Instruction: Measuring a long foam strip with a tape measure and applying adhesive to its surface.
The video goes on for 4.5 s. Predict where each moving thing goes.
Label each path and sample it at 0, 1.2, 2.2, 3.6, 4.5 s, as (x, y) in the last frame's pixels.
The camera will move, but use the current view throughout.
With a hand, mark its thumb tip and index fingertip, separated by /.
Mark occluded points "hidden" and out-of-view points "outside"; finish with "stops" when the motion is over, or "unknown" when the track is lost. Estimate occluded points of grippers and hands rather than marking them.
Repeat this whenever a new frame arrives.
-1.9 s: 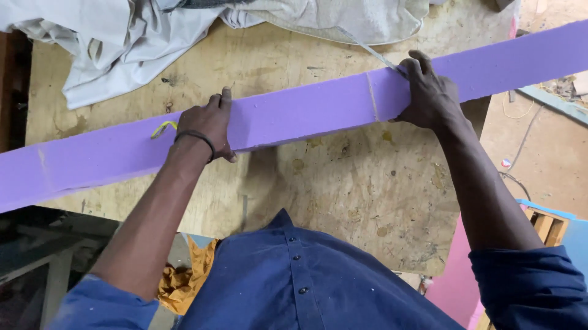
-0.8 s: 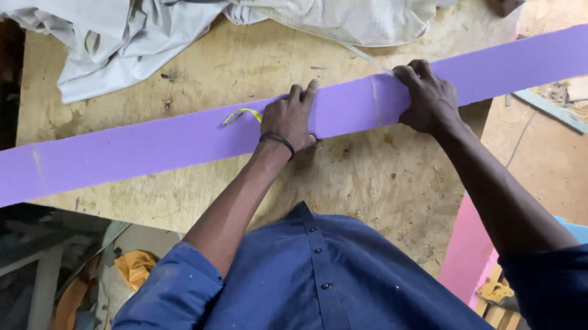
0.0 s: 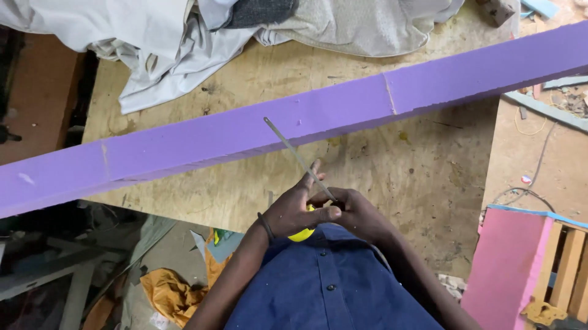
yellow tape measure: (300, 231) (210, 209) (171, 185) (187, 151) (193, 150)
hacksaw blade: (300, 159) (317, 143) (486, 89) (325, 151) (258, 159)
left hand: (341, 218)/(319, 162) (234, 182)/(233, 196) (194, 165)/(199, 169) (198, 148)/(200, 148) (207, 147)/(199, 146)
right hand: (316, 209)/(308, 205) (292, 161)/(280, 174) (450, 96)/(448, 106) (330, 188)/(332, 179) (262, 187)/(264, 167)

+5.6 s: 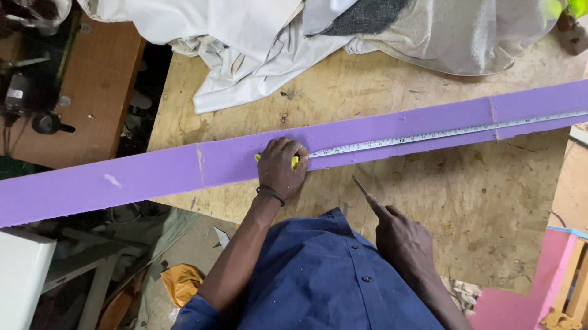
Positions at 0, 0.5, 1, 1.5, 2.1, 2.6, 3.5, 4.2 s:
yellow tape measure: (289, 161) (291, 159) (290, 158) (290, 158) (308, 183) (297, 173) (291, 129) (276, 137)
hacksaw blade: (367, 195) (362, 164) (365, 167) (363, 196) (385, 192) (383, 192) (379, 179) (360, 141)
left hand: (300, 158)/(298, 158) (304, 154)/(299, 152) (303, 154)/(299, 152) (301, 155)/(299, 154) (331, 169)/(326, 178) (322, 156)/(321, 162) (304, 127)/(310, 127) (308, 128)/(310, 124)
right hand: (387, 221)/(368, 193) (377, 199)/(362, 170) (381, 202)/(365, 173) (386, 221)/(365, 196) (399, 217)/(386, 193) (397, 215)/(386, 192) (391, 203)/(383, 176) (370, 166)/(359, 146)

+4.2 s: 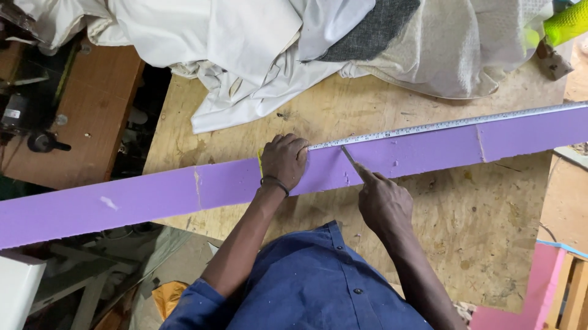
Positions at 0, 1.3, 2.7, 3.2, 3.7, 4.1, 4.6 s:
yellow tape measure: (274, 159) (305, 244) (329, 178) (335, 124) (333, 126) (334, 128) (336, 134)
hacksaw blade: (356, 165) (371, 219) (352, 206) (358, 187) stops
left hand: (306, 151)/(307, 146) (327, 233)/(323, 242) (336, 192)/(344, 163) (343, 133)/(326, 128) (342, 135)/(325, 130) (341, 137)/(325, 130) (343, 179)/(340, 149)
right hand: (366, 190)/(355, 170) (365, 244)/(375, 224) (346, 208)/(343, 211) (350, 199)/(342, 221) stops

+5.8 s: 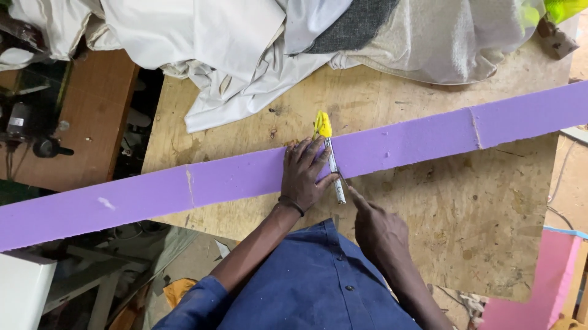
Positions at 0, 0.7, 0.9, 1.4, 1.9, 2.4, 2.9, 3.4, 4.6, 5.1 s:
long purple foam strip: (331, 158) (331, 158) (331, 158) (331, 158) (331, 158) (331, 158) (331, 158) (331, 158) (346, 214) (338, 213)
hacksaw blade: (344, 180) (381, 165) (385, 173) (354, 190) (343, 188) (338, 152) (330, 137) (330, 140) (358, 215) (361, 215)
left hand: (338, 175)/(329, 148) (327, 139)/(321, 137) (325, 139)/(322, 141) (330, 186)/(323, 132) (328, 178)/(323, 135) (329, 185)/(320, 134) (328, 180)/(322, 134) (329, 180)/(322, 135) (326, 241)/(326, 205) (325, 235)/(326, 183)
right hand: (364, 214)/(351, 190) (379, 190)/(380, 177) (384, 198)/(382, 184) (345, 184)/(351, 157) (346, 236)/(350, 220) (348, 204)/(347, 176) (339, 185)/(336, 157) (339, 191)/(336, 163) (370, 259)/(371, 252) (372, 263)/(374, 250)

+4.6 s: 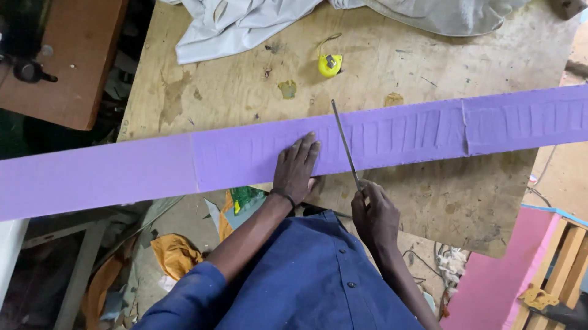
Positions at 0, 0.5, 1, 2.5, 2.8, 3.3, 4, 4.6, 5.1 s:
hacksaw blade: (347, 151) (351, 153) (344, 156) (334, 134) (334, 131) (332, 117) (331, 141) (330, 127) (341, 192)
left hand: (314, 181)/(316, 142) (313, 177)/(319, 122) (312, 173)/(318, 123) (329, 173)/(321, 119) (330, 175)/(320, 119) (330, 174)/(320, 120) (327, 175)/(319, 120) (325, 175)/(318, 122) (332, 164)/(314, 115)
right hand: (356, 195)/(357, 188) (357, 199)/(360, 188) (351, 202)/(354, 190) (340, 183)/(345, 180) (338, 177)/(343, 175) (336, 166)/(340, 163) (338, 193)/(341, 188) (334, 176)/(339, 175) (337, 216)/(344, 214)

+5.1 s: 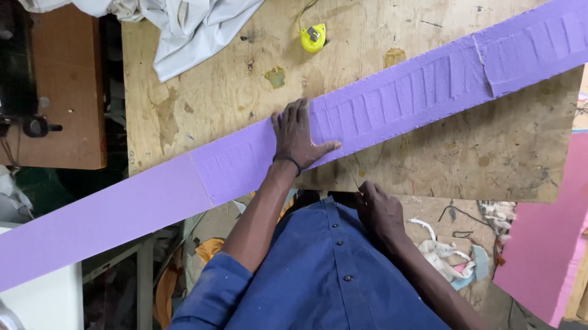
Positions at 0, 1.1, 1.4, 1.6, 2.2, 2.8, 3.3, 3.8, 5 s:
long purple foam strip: (329, 126) (329, 126) (329, 126) (329, 126) (329, 126) (329, 126) (329, 126) (329, 126) (180, 187)
hacksaw blade: (355, 170) (349, 166) (334, 127) (346, 159) (348, 156) (345, 156) (379, 197) (378, 6) outside
left hand: (337, 145)/(306, 97) (319, 140)/(298, 110) (320, 139)/(298, 111) (320, 137)/(300, 110) (318, 136)/(297, 112) (318, 136)/(296, 112) (321, 136)/(297, 110) (317, 167)/(276, 117) (277, 181)/(256, 126)
right hand: (355, 196)/(363, 192) (354, 187)/(360, 188) (341, 154)/(348, 152) (354, 186)/(359, 182) (350, 182)/(353, 176) (356, 178)/(345, 160) (412, 228)/(413, 229) (371, 44)/(371, 40) (478, 99)/outside

